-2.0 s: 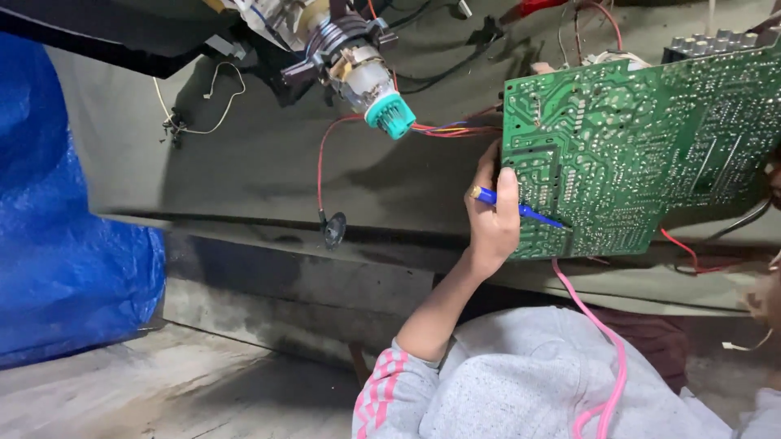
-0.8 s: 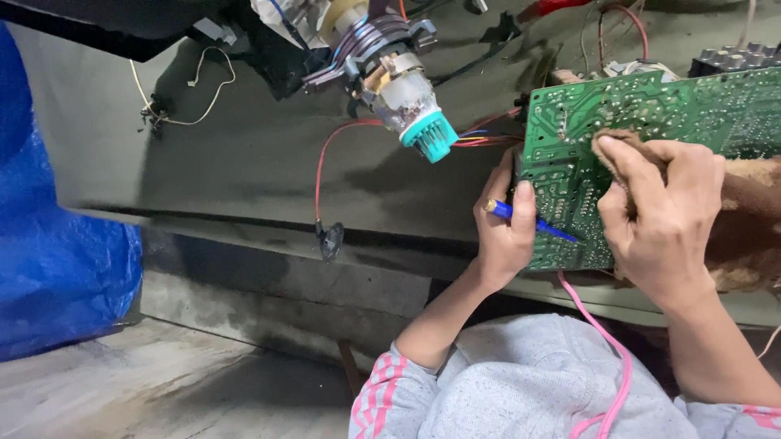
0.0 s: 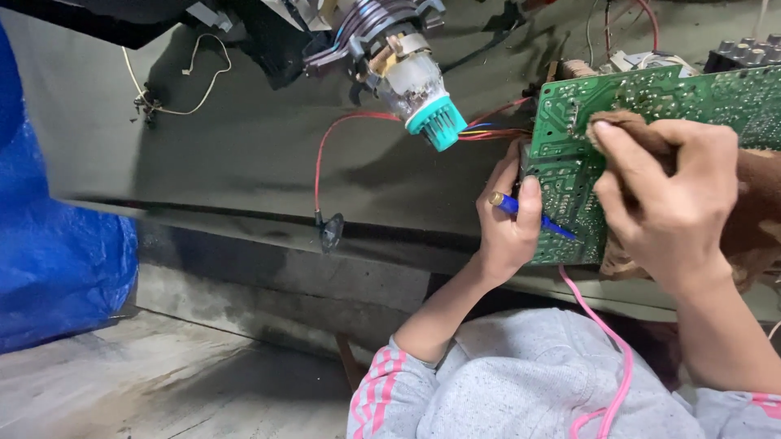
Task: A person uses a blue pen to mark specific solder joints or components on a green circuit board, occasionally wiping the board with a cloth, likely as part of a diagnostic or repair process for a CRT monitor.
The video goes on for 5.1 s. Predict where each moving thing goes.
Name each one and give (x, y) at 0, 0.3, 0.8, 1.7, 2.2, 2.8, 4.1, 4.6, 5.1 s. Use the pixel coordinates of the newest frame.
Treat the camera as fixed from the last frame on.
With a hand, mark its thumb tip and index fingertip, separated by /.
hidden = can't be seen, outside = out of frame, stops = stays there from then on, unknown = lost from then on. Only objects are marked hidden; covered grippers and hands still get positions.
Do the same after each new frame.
green circuit board: (588, 165) (578, 164) (574, 159) (625, 132) (597, 158) (582, 157) (576, 159) (570, 158) (568, 157)
brown cloth: (747, 213) (741, 217) (730, 200) (708, 210) (626, 251) (640, 241) (627, 243) (621, 244) (620, 249)
right hand: (611, 156)/(608, 122) (602, 142)/(584, 133) (613, 153)/(590, 148) (574, 178)/(575, 168) (637, 160)/(621, 139) (613, 153)/(600, 136) (598, 161)/(593, 128) (586, 158)/(584, 138) (582, 176)/(588, 151)

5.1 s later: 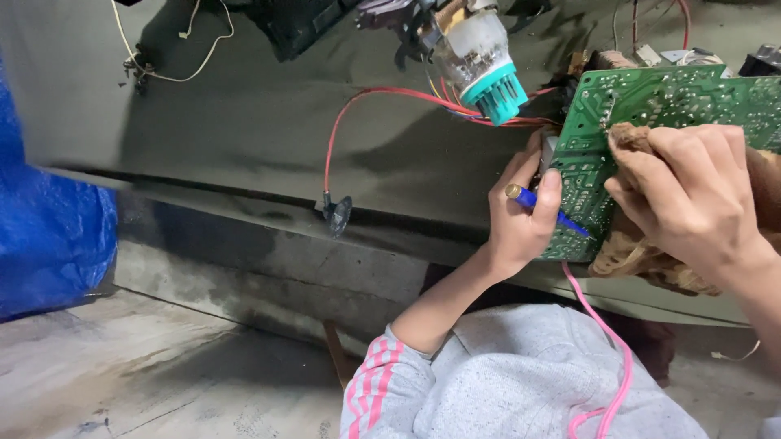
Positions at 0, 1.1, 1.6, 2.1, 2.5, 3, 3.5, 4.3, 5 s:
green circuit board: (598, 152) (640, 122) (593, 148) (658, 121) (654, 122) (589, 152) (659, 130) (601, 150) (613, 163)
brown cloth: (644, 250) (650, 255) (619, 242) (735, 211) (746, 205) (623, 244) (733, 198) (626, 246) (650, 244)
right hand: (610, 173)/(619, 147) (624, 184)/(626, 168) (627, 141)/(619, 126) (602, 155)/(601, 142) (604, 166)/(599, 159) (611, 149)/(604, 125) (618, 170)/(605, 177) (617, 145)/(619, 117) (639, 178)/(637, 138)

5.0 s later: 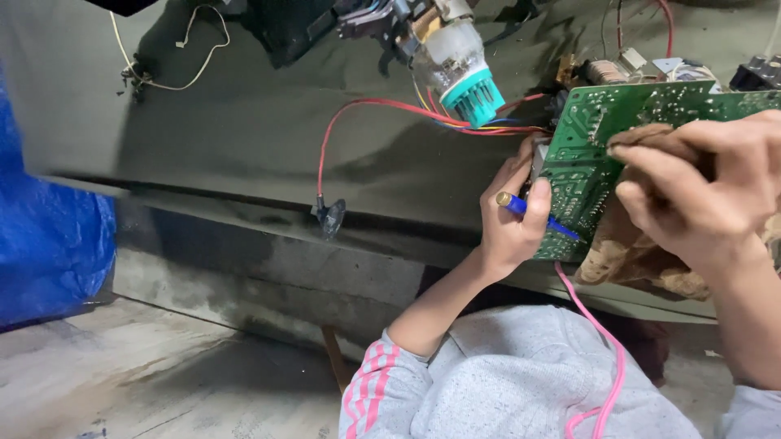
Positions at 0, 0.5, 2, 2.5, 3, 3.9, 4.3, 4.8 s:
green circuit board: (598, 165) (584, 159) (636, 153) (688, 159) (692, 156) (658, 148) (684, 145) (672, 147)
blue pen-style tester screwdriver: (544, 221) (542, 219) (546, 217) (552, 213) (561, 211) (561, 209) (564, 209) (571, 209)
brown cloth: (635, 244) (620, 244) (657, 228) (707, 186) (755, 147) outside outside outside
left hand: (539, 181)/(543, 141) (538, 182)/(542, 145) (542, 178)/(545, 143) (548, 174)/(545, 136) (558, 171)/(566, 141) (559, 171)/(566, 142) (561, 170)/(569, 138) (569, 169)/(580, 143)
right hand: (621, 179)/(620, 140) (602, 136)/(605, 138) (712, 148)/(715, 112) unknown

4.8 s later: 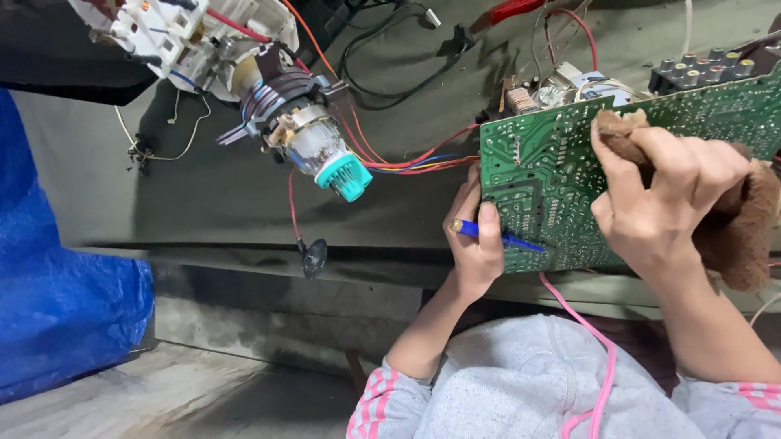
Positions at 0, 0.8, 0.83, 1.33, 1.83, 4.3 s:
green circuit board: (580, 171) (634, 169) (631, 169) (621, 170) (603, 170) (669, 162)
blue pen-style tester screwdriver: (500, 238) (506, 238) (506, 238) (508, 239) (509, 238) (524, 228)
brown cloth: (732, 219) (780, 236) (780, 235) (777, 232) (761, 225) hidden
left hand: (487, 203)/(504, 173) (490, 202)/(510, 171) (491, 202)/(509, 170) (494, 203)/(514, 169) (493, 201)/(513, 173) (500, 192)/(485, 145)
right hand: (631, 150)/(600, 131) (729, 130)/(700, 93) (719, 133)/(687, 98) (680, 155)/(639, 125) (657, 141)/(610, 120) unknown

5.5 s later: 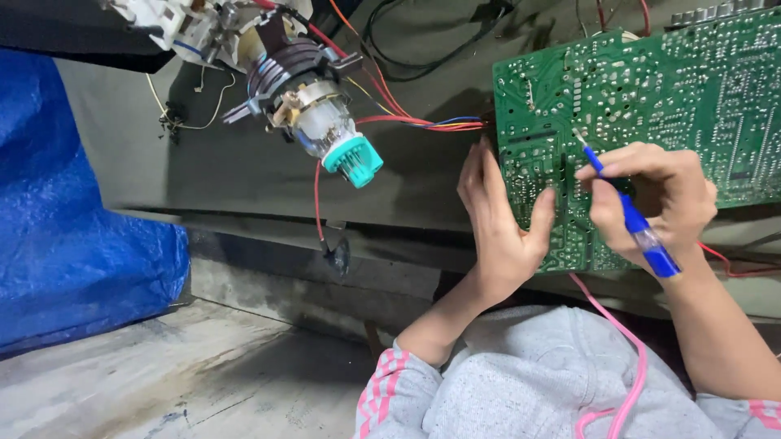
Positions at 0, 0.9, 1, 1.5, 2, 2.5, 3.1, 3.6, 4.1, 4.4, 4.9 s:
blue pen-style tester screwdriver: (630, 212) (611, 210) (610, 208) (604, 200) (612, 198) (608, 199) (603, 201) (596, 200) (622, 206) (664, 202) (660, 205)
left hand: (549, 194)/(486, 147) (550, 186)/(496, 136) (551, 185)/(497, 135) (552, 186)/(498, 136) (552, 186)/(497, 136) (554, 185)/(499, 135) (554, 185)/(499, 135) (554, 186)/(500, 136) (556, 189)/(502, 138) stops
right hand: (599, 175)/(616, 167) (588, 168)/(603, 183) (590, 168)/(602, 181) (568, 163)/(585, 168) (574, 161)/(592, 171) (572, 161)/(586, 168) (568, 163)/(581, 170) (563, 165)/(582, 180) (591, 165)/(604, 175) (631, 160)/(660, 178) (628, 161)/(655, 182)

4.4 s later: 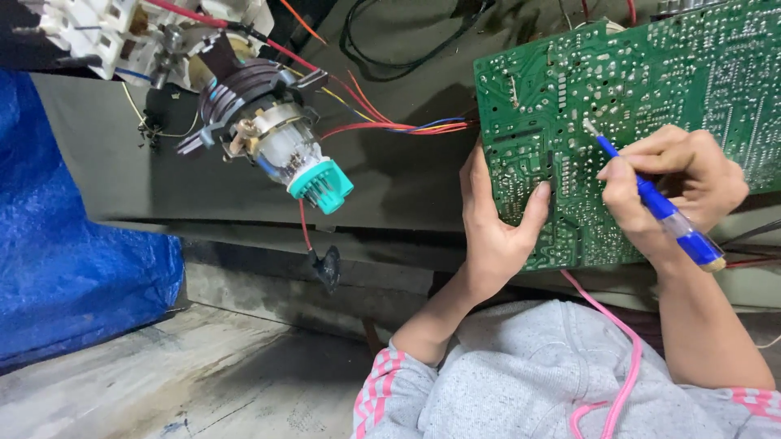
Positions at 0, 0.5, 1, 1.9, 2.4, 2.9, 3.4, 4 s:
green circuit board: (632, 122) (634, 119) (635, 120) (644, 119) stops
blue pen-style tester screwdriver: (653, 200) (650, 203) (651, 206) (628, 206) (624, 200) (635, 205) (641, 206) (625, 207)
right hand: (619, 156)/(649, 175) (616, 157)/(644, 179) (625, 157)/(646, 178) (611, 152)/(630, 170) (606, 151)/(627, 167) (609, 147)/(628, 169) (612, 144)/(631, 167) (606, 147)/(625, 170)

